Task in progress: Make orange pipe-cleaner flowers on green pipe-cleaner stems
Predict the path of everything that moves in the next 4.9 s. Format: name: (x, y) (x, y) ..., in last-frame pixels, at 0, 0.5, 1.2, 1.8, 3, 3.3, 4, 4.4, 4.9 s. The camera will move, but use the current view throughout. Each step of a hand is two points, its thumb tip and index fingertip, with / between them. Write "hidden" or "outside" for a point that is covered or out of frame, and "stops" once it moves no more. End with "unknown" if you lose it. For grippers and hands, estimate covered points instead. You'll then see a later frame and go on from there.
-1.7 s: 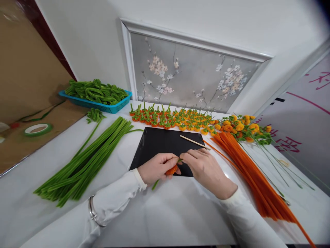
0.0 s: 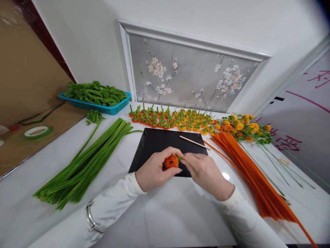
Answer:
orange pipe-cleaner flower with green stem: (172, 162) (174, 147) (184, 134) (184, 134) (185, 134) (186, 132) (187, 134) (185, 136) (184, 140)
left hand: (180, 169)/(183, 158) (179, 152)/(182, 145) (186, 137)/(188, 133) (185, 137)/(188, 133) (186, 136)/(184, 132) (186, 132)/(182, 131) (184, 125)/(185, 130) (186, 128)/(188, 132) (186, 132)/(189, 136)
right hand: (184, 160)/(184, 165) (186, 145)/(188, 151) (187, 137)/(186, 136) (188, 136)/(190, 144) (191, 136)/(187, 139) stops

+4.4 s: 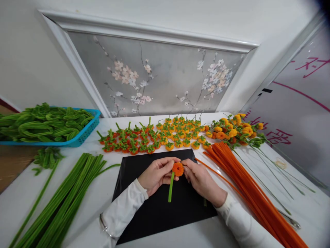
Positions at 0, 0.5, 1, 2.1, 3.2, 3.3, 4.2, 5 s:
orange pipe-cleaner flower with green stem: (177, 169) (177, 175) (179, 177) (175, 169) (176, 169) (177, 170) (177, 171) (181, 171)
left hand: (176, 162)/(180, 162) (178, 168)/(182, 168) (181, 173)/(183, 171) (175, 167)/(178, 162) (176, 171)/(177, 164) (177, 171)/(177, 166) (178, 171)/(178, 166) (182, 177)/(181, 168)

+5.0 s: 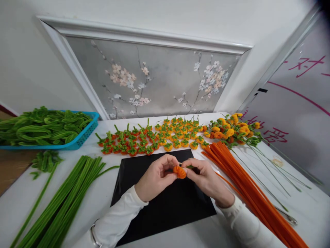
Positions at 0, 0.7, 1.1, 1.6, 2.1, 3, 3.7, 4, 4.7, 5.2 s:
orange pipe-cleaner flower with green stem: (180, 172) (176, 166) (178, 167) (184, 166) (181, 173) (179, 164) (175, 166) (175, 168) (178, 166) (178, 166)
left hand: (181, 177)/(179, 168) (178, 167)/(178, 162) (176, 170)/(183, 163) (179, 168)/(180, 156) (177, 173)/(189, 169) (180, 168)/(182, 165) (176, 168)/(176, 161) (176, 170)/(177, 163) (177, 168)/(178, 161) (177, 162)/(179, 163)
right hand: (182, 169)/(180, 172) (187, 169)/(178, 168) (184, 166)/(178, 169) (183, 167)/(182, 169) (181, 170)/(184, 177) (181, 165)/(181, 165) (184, 168)/(180, 167) (182, 167)/(180, 169) (185, 162)/(183, 162) (182, 163)/(185, 158)

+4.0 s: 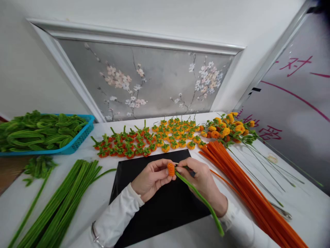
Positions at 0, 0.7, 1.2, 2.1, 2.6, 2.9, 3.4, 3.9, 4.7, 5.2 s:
orange pipe-cleaner flower with green stem: (172, 169) (175, 167) (175, 167) (174, 171) (171, 191) (170, 184) (168, 173) (164, 168) (172, 170) (175, 178)
left hand: (173, 172)/(174, 164) (174, 169)/(175, 162) (174, 163)/(176, 164) (176, 168)/(175, 169) (176, 177)/(178, 178) unknown
right hand: (179, 168)/(178, 170) (182, 163)/(180, 164) (179, 165)/(182, 159) (176, 173)/(182, 159) (166, 178)/(164, 161) (123, 190)/(126, 166) (180, 150)/(176, 142) (179, 168)/(173, 166) (178, 170)/(175, 172) (178, 177)/(177, 177)

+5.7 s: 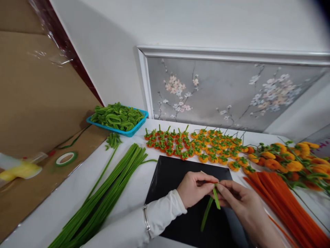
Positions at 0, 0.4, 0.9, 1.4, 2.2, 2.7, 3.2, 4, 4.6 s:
orange pipe-cleaner flower with green stem: (215, 189) (216, 179) (217, 182) (218, 188) (215, 186) (219, 186) (216, 189) (216, 186) (215, 175)
left hand: (218, 185)/(221, 182) (219, 178)/(218, 174) (221, 179)/(219, 175) (223, 182)/(222, 181) (223, 186)/(224, 186) (217, 184)/(228, 182) (219, 188)/(228, 189) (224, 190)/(225, 189) (220, 178)/(218, 173)
right hand: (217, 186)/(215, 187) (220, 178)/(219, 182) (218, 181)/(220, 183) (224, 185)/(218, 186) (222, 188)/(217, 189) (221, 182)/(222, 195) (219, 190)/(219, 193) (223, 185)/(217, 190) (220, 184)/(220, 179)

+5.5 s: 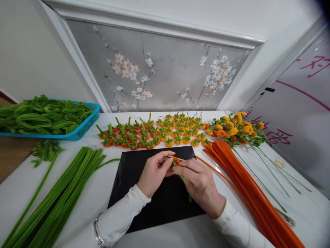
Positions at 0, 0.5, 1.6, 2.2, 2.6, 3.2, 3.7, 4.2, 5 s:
orange pipe-cleaner flower with green stem: (176, 163) (177, 162) (178, 164) (178, 168) (177, 174) (180, 169) (179, 173) (178, 167) (179, 166)
left hand: (176, 159)/(177, 155) (175, 160)/(178, 156) (177, 164)/(179, 163) (177, 164)/(178, 163) (180, 169)/(180, 171) (178, 166)/(183, 166) (179, 166)/(181, 167) (178, 162)/(182, 161) (178, 164)/(179, 163)
right hand: (182, 170)/(171, 170) (182, 169)/(180, 161) (183, 166)/(180, 168) (185, 167)/(181, 168) (184, 169)/(178, 174) (183, 167)/(181, 172) (184, 166)/(182, 173) (186, 162)/(184, 166) (182, 172)/(180, 176)

